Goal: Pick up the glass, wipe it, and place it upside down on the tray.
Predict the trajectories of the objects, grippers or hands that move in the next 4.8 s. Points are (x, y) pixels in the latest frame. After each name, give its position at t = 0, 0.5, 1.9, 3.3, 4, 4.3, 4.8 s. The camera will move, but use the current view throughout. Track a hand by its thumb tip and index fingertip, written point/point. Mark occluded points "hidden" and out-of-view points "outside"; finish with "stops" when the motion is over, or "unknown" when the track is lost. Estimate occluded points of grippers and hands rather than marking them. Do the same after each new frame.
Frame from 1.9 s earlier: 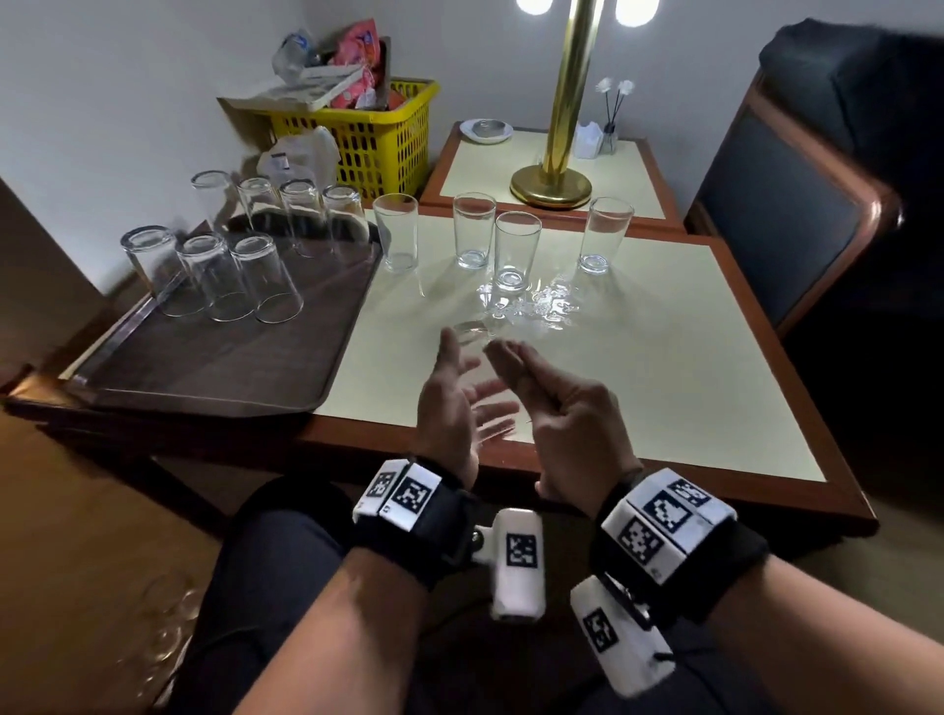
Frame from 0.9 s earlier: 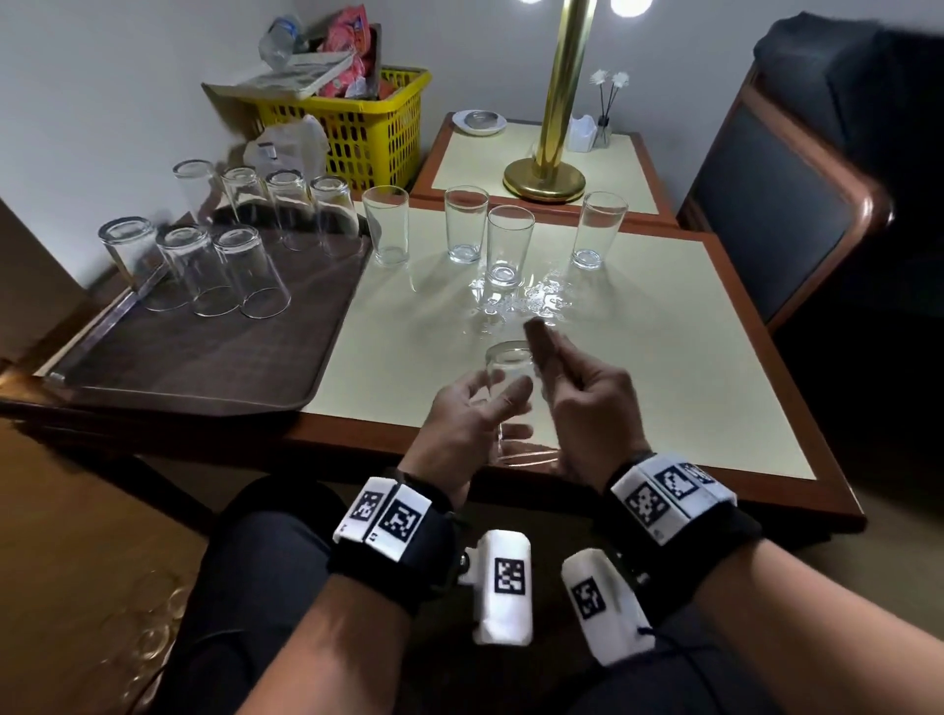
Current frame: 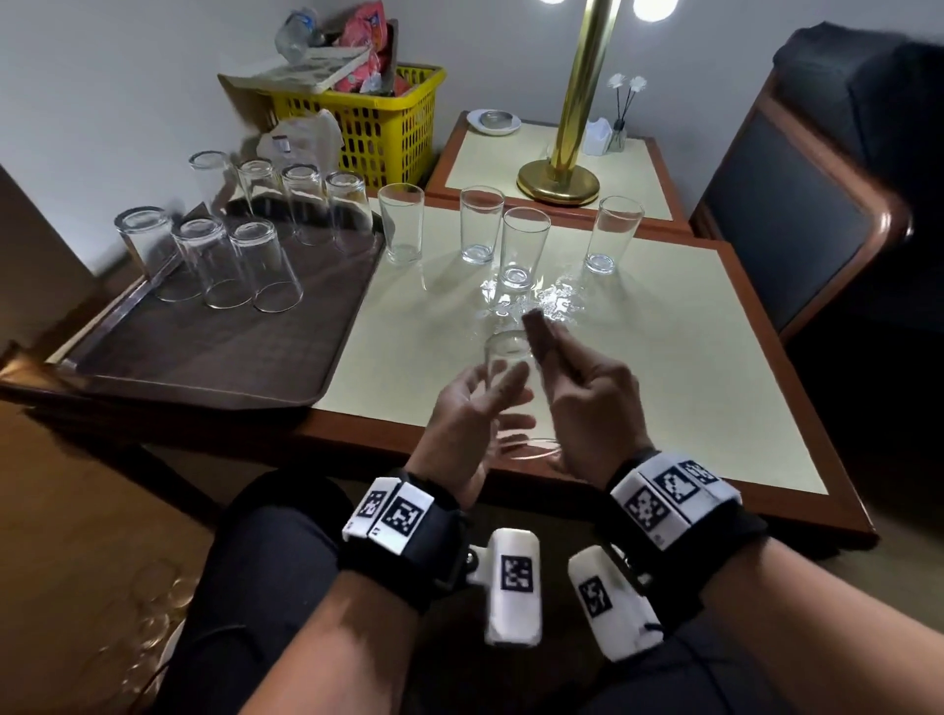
clear drinking glass: (519, 394) (497, 399) (474, 404) (506, 394) (462, 390) (461, 387) (508, 410)
small brown folded cloth: (541, 345) (518, 363) (506, 388) (537, 340) (493, 375) (497, 374) (535, 349)
left hand: (515, 350)/(515, 373) (475, 344)/(496, 376) (455, 331)/(474, 357) (503, 348)/(500, 362) (439, 321)/(475, 362) (430, 317)/(472, 356) (508, 365)/(498, 377)
right hand: (532, 345)/(530, 310) (512, 356)/(505, 327) (509, 388)/(496, 356) (528, 337)/(523, 309) (490, 370)/(486, 333) (498, 373)/(488, 333) (526, 343)/(520, 321)

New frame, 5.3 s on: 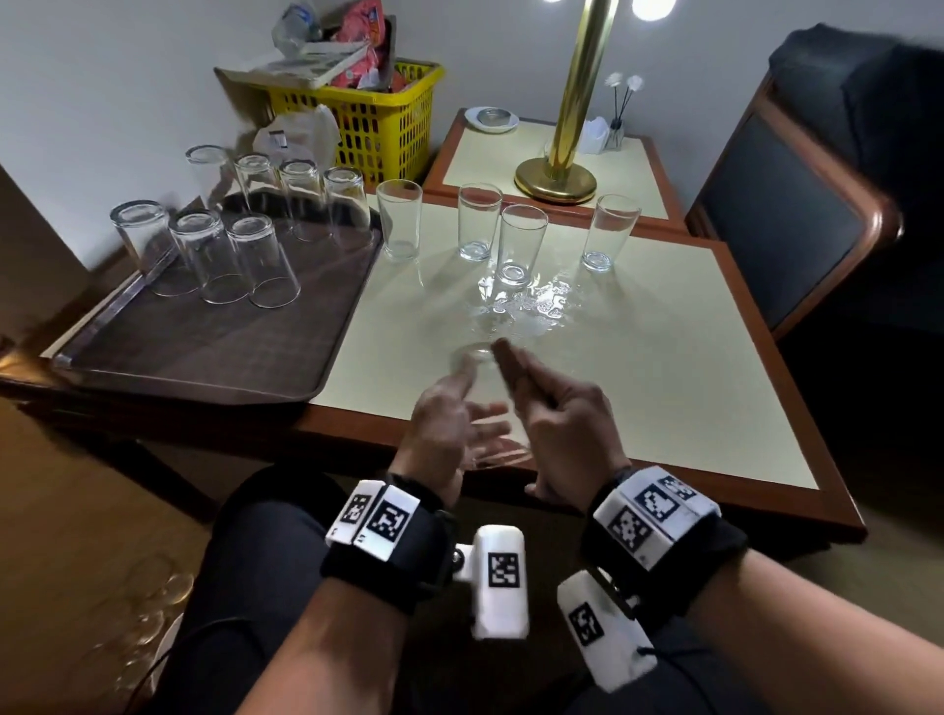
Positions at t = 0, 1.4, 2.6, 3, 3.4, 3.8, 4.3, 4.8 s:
clear drinking glass: (488, 405) (504, 379) (500, 408) (472, 401) (497, 409) (507, 404) (485, 406) (478, 391)
small brown folded cloth: (512, 370) (535, 349) (529, 365) (497, 385) (523, 362) (541, 355) (510, 375) (506, 373)
left hand: (474, 352)/(491, 381) (510, 336)/(501, 355) (508, 353)/(502, 383) (454, 335)/(477, 378) (494, 358)/(496, 384) (507, 351)/(506, 378) (462, 345)/(488, 385) (486, 332)/(488, 362)
right hand: (509, 363)/(502, 333) (532, 339)/(519, 318) (524, 354)/(511, 336) (500, 375)/(488, 349) (514, 350)/(507, 330) (538, 349)/(529, 326) (506, 365)/(500, 338) (509, 360)/(493, 348)

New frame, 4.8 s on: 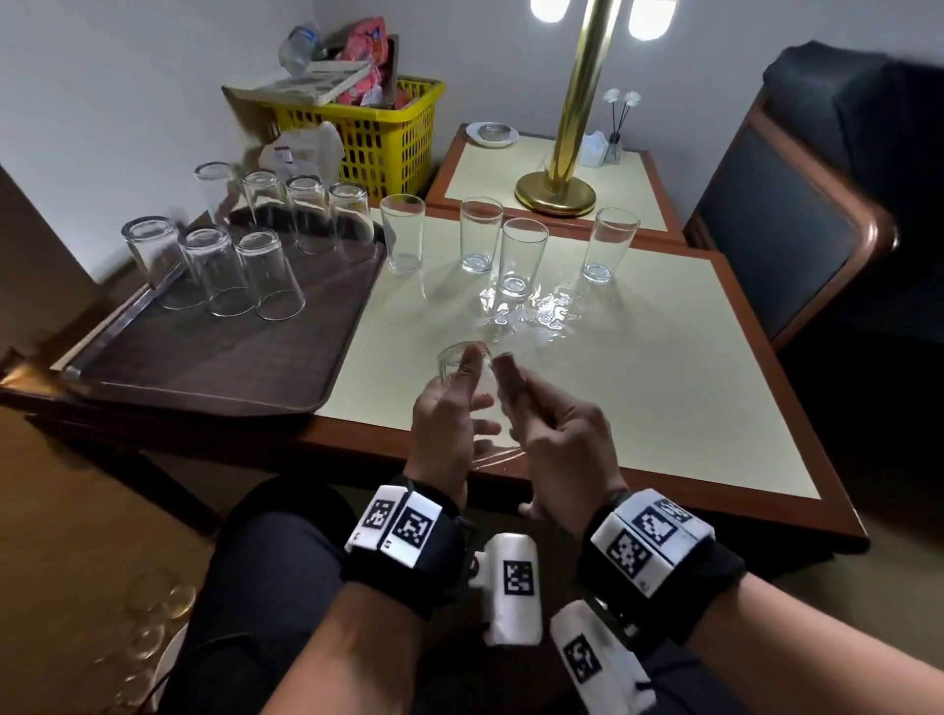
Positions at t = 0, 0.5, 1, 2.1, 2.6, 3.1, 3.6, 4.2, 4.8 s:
clear drinking glass: (481, 402) (507, 376) (518, 377) (527, 400) (510, 403) (500, 406) (428, 395) (459, 390) (490, 357)
small brown folded cloth: (509, 385) (508, 335) (526, 337) (539, 356) (544, 359) (529, 366) (523, 380) (487, 438) (513, 389)
left hand: (489, 345)/(490, 374) (542, 381)/(492, 325) (554, 384)/(494, 321) (563, 405)/(510, 342) (558, 397)/(504, 345) (547, 399)/(505, 358) (410, 348)/(398, 372) (450, 351)/(426, 372) (503, 320)/(464, 317)
right hand: (512, 372)/(495, 361) (518, 335)/(494, 320) (532, 339)/(508, 326) (544, 359)/(521, 351) (547, 364)/(527, 356) (534, 367)/(511, 363) (527, 375)/(519, 361) (472, 465)/(437, 385) (493, 445)/(456, 354)

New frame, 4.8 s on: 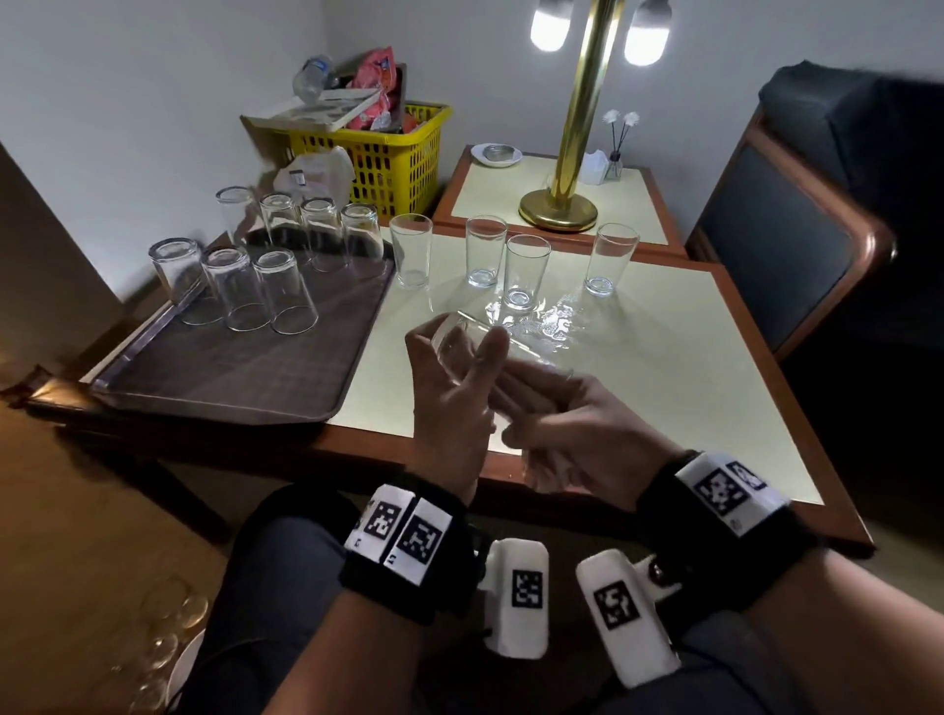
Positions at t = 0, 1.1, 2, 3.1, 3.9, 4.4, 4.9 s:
clear drinking glass: (494, 366) (492, 357) (511, 343) (473, 337) (504, 344) (490, 356) (471, 351)
small brown folded cloth: (516, 395) (514, 396) (527, 379) (489, 366) (512, 370) (506, 363) (490, 384)
left hand: (507, 330)/(470, 328) (496, 323)/(451, 315) (516, 315)/(478, 310) (475, 311)/(440, 309) (498, 305)/(468, 316) (482, 311)/(450, 322) (480, 322)/(440, 321)
right hand: (499, 449)/(463, 362) (496, 450)/(452, 350) (523, 418)/(478, 335) (473, 413)/(434, 335) (516, 408)/(463, 329) (519, 408)/(439, 347) (483, 435)/(432, 360)

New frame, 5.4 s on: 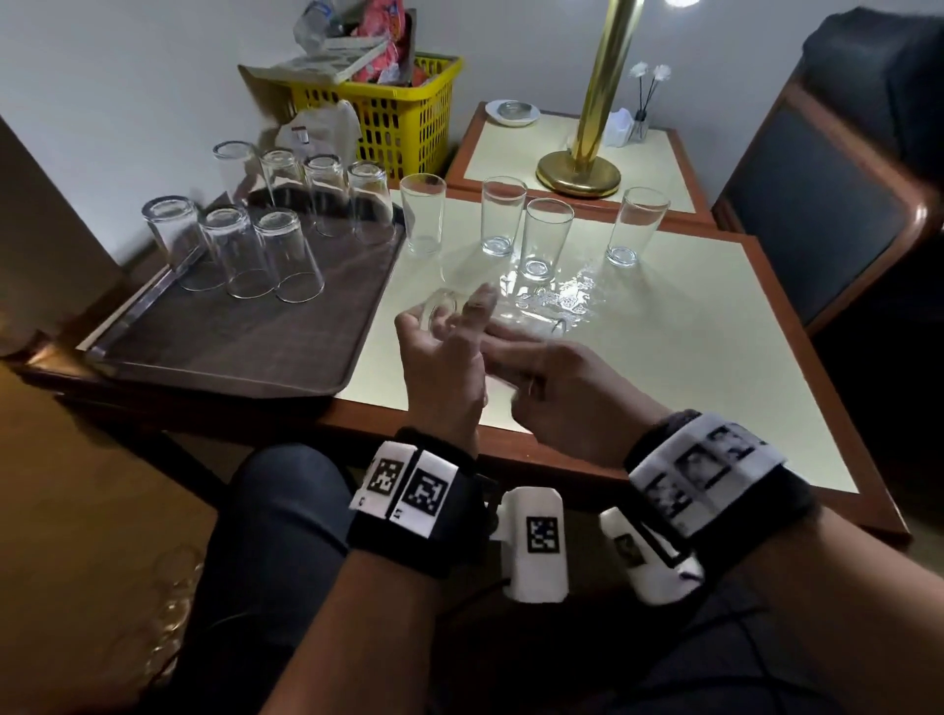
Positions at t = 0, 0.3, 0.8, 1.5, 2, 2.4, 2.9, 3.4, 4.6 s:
clear drinking glass: (493, 333) (495, 333) (502, 338) (510, 332) (509, 315) (502, 332) (418, 297) (332, 290) (345, 267)
small brown folded cloth: (512, 351) (516, 361) (524, 350) (526, 333) (524, 348) (517, 359) (492, 364) (577, 374) (578, 376)
left hand: (497, 289)/(450, 299) (504, 292)/(461, 299) (507, 291)/(466, 301) (499, 273)/(478, 289) (516, 277)/(479, 277) (502, 300)/(477, 300) (425, 242)/(397, 254) (358, 282)/(326, 238) (357, 249)/(359, 210)
right hand: (515, 394)/(446, 329) (508, 416)/(464, 331) (532, 399)/(459, 315) (533, 371)/(472, 296) (508, 389)/(468, 306) (504, 404)/(462, 323) (510, 388)/(468, 337) (616, 410)/(566, 366) (625, 410)/(575, 369)

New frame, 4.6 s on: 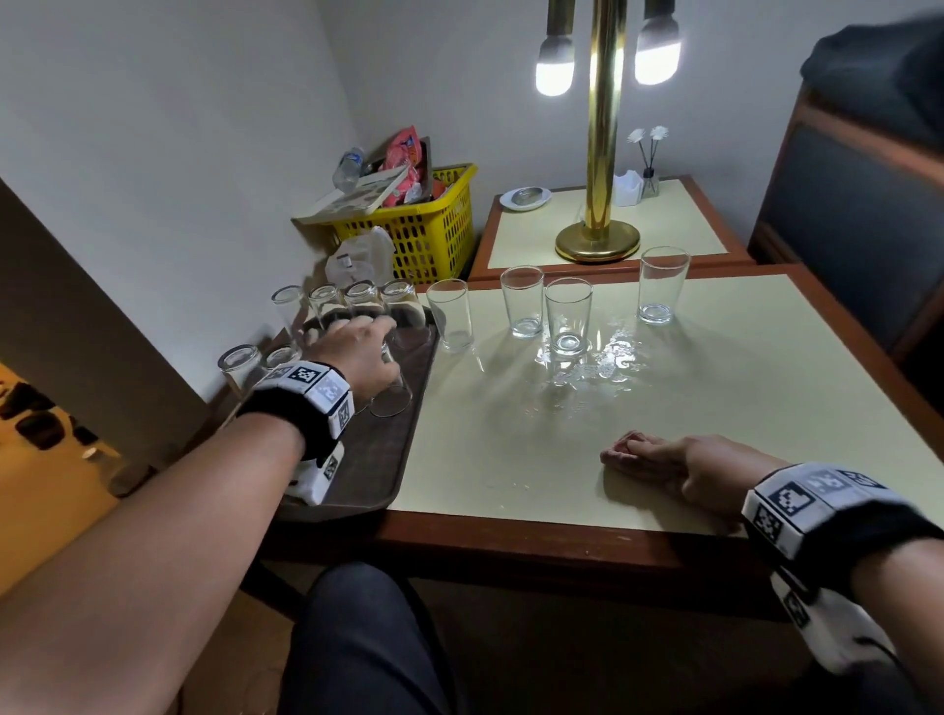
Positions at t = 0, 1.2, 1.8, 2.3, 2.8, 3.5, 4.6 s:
clear drinking glass: (568, 317) (572, 303) (550, 416) (543, 426) (583, 431) (543, 440) (529, 436)
small brown folded cloth: (630, 451) (779, 440) (600, 447) (575, 438) (617, 418) (571, 433) (564, 429)
left hand: (392, 366)/(390, 329) (582, 279)/(566, 296) (517, 353)/(554, 385) (515, 379)/(551, 409) (580, 386)/(584, 408) (523, 388)/(553, 417) (520, 370)/(539, 406)
right hand: (691, 484)/(626, 443) (807, 464)/(776, 434) (562, 389)/(546, 364) (572, 435)/(558, 385) (600, 386)/(600, 363) (562, 419)/(557, 387) (562, 418)/(555, 383)

